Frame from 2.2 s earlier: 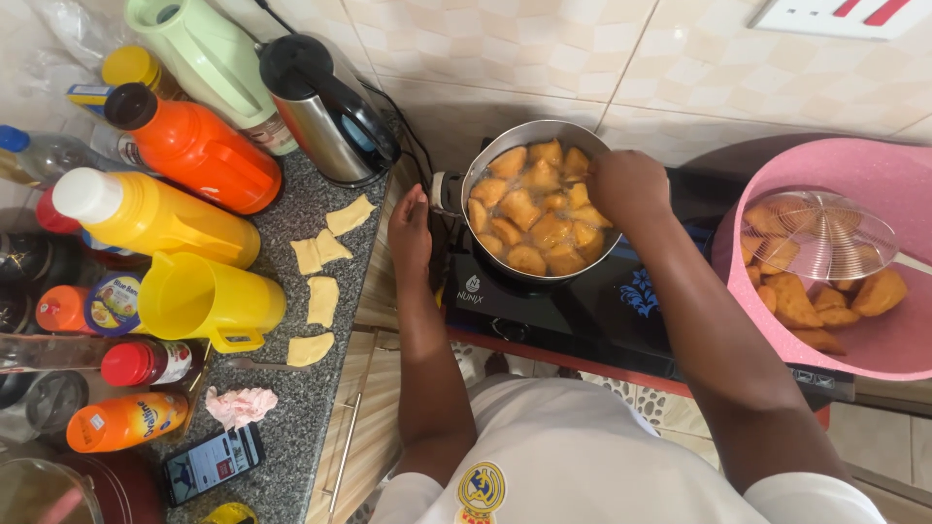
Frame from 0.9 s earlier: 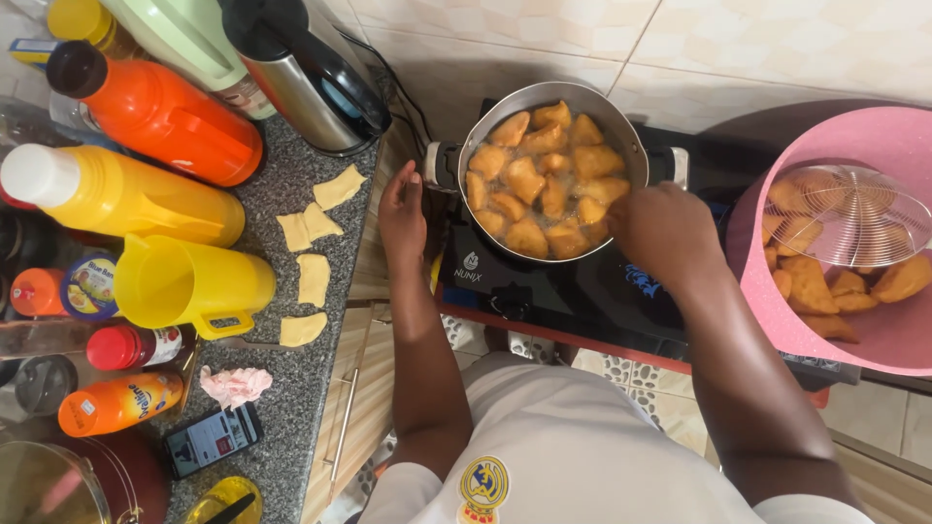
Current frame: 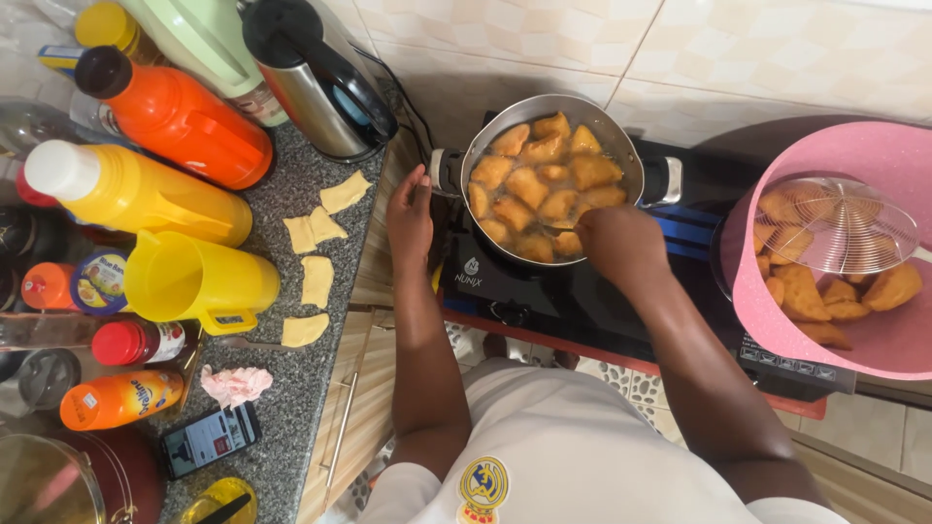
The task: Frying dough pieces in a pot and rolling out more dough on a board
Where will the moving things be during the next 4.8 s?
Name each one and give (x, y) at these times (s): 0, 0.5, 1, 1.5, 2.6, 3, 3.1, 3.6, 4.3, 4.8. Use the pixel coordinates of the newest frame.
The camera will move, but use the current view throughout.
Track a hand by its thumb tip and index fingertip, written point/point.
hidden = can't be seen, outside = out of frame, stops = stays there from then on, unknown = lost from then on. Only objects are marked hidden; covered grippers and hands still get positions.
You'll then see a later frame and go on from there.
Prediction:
metal fork: (568, 227) (599, 186) (594, 175) (599, 167) (616, 184) (610, 199) (608, 195) (628, 154) (610, 165) (622, 174)
left hand: (423, 177)/(419, 165) (422, 177)/(418, 166) (416, 176)/(410, 165) (417, 172)/(413, 160) (421, 167)/(414, 156) (428, 170)/(423, 158) (432, 170)/(426, 157) (427, 173)/(424, 158) (425, 168)/(422, 162) (405, 165)/(415, 161)
right hand: (583, 231)/(587, 233) (607, 181)/(608, 180) (601, 170)/(605, 170) (609, 167)/(615, 168) (640, 166)/(642, 172) (636, 189)/(649, 196) (624, 188)/(641, 192) (647, 161)/(650, 162) (628, 167)/(628, 172) (647, 168)/(646, 171)

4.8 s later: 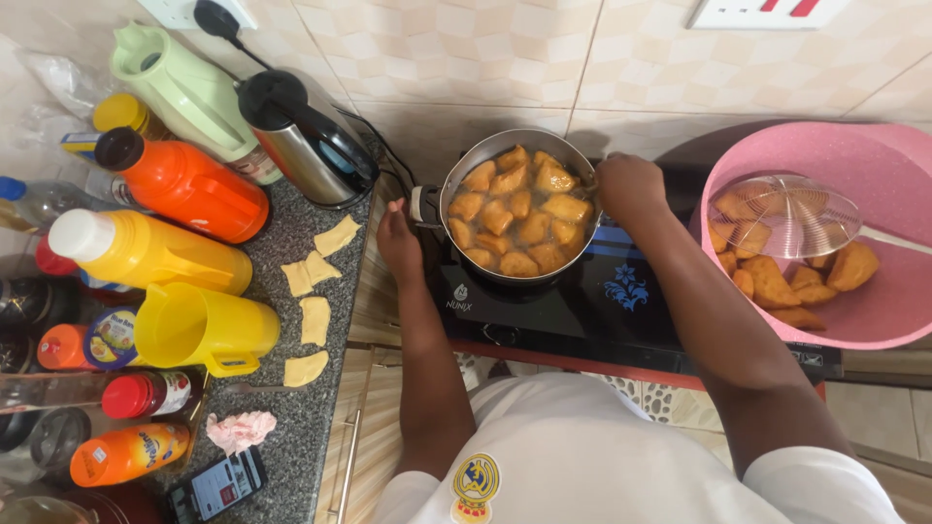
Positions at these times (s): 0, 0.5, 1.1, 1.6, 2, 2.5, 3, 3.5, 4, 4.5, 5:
metal fork: (588, 188) (590, 214) (582, 180) (566, 168) (579, 196) (570, 198) (552, 203) (534, 208) hidden hidden hidden
right hand: (609, 180)/(610, 183) (616, 205)/(611, 212) (593, 167)/(597, 162) (575, 163)/(580, 163) (590, 191)/(594, 193) (593, 200)/(586, 194) (559, 216)/(538, 212) (565, 215)/(553, 208) (559, 194)/(539, 187) (544, 182)/(534, 180) (528, 181)/(541, 181)

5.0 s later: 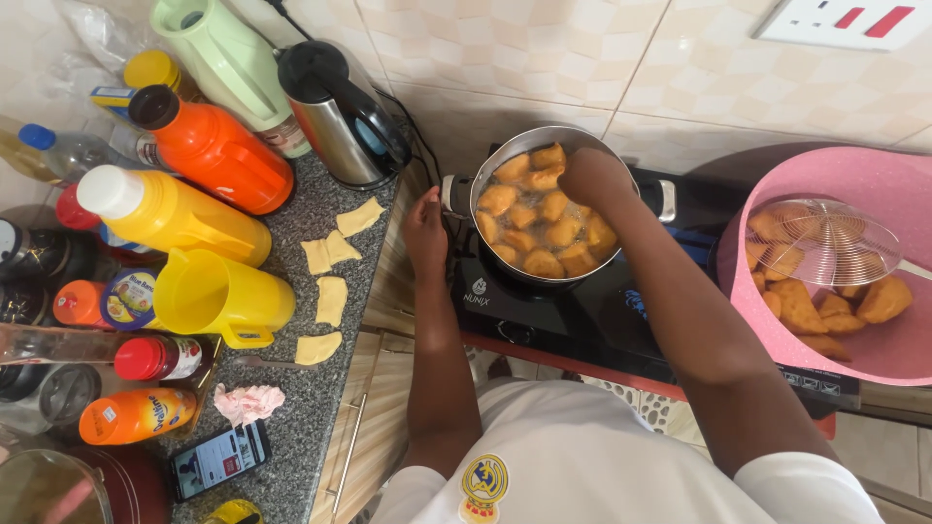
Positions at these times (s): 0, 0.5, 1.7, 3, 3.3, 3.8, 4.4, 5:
metal fork: hidden (532, 185) hidden (538, 246) (538, 248) (556, 236) (547, 244) (534, 237)
right hand: (565, 182)/(577, 183) (570, 169)/(572, 173) (531, 223)/(535, 227) (564, 251)/(564, 256) (561, 246)/(562, 248) (575, 229)/(565, 231) (560, 239)/(558, 244) (560, 243)/(551, 243)

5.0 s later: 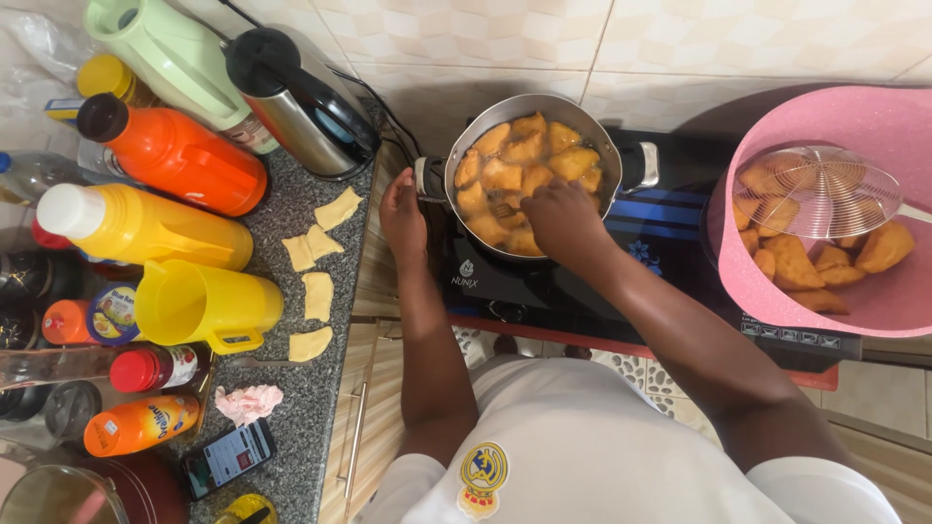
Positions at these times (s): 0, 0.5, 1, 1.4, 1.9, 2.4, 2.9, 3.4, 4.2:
metal fork: (514, 211) hidden hidden hidden (365, 284) (279, 379) (273, 364) (261, 370) hidden
left hand: (406, 176)/(408, 165) (404, 182)/(405, 171) (403, 183)/(403, 171) (399, 236)/(388, 222) (412, 300)/(415, 285) (320, 399)/(324, 384) (313, 387)/(275, 384) (300, 381)/(267, 385) outside
right hand: (541, 215)/(532, 216) (606, 128)/(602, 123) (591, 165)/(583, 140) (612, 187)/(599, 156) (433, 312)/(423, 297) (414, 371)/(407, 367) (469, 320)/(462, 318) (488, 316)/(480, 314) (628, 330)/(614, 324)

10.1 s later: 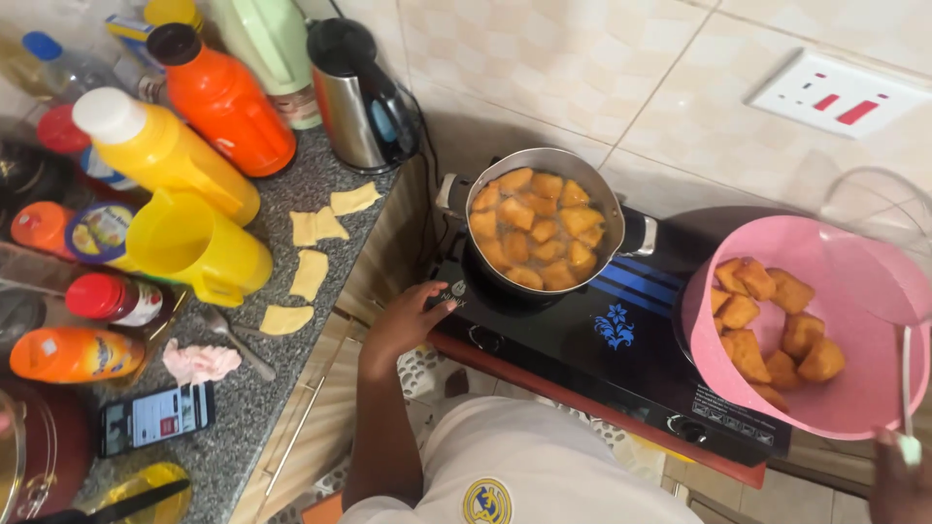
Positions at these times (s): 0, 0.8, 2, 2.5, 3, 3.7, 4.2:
metal fork: (236, 342) (236, 342) (221, 323) (324, 317) (449, 308) (620, 231) (605, 232)
wire skimmer with mint green handle: (891, 284) (830, 245) hidden (782, 337) stops
left hand: (452, 303)/(445, 287) (432, 314)/(425, 298) (254, 329)/(244, 334) (223, 327)/(220, 334) (423, 305)/(430, 298) (413, 312)/(425, 316) (376, 312)/(386, 309)
right hand: (872, 427)/(875, 445) (813, 391)/(804, 427) unknown

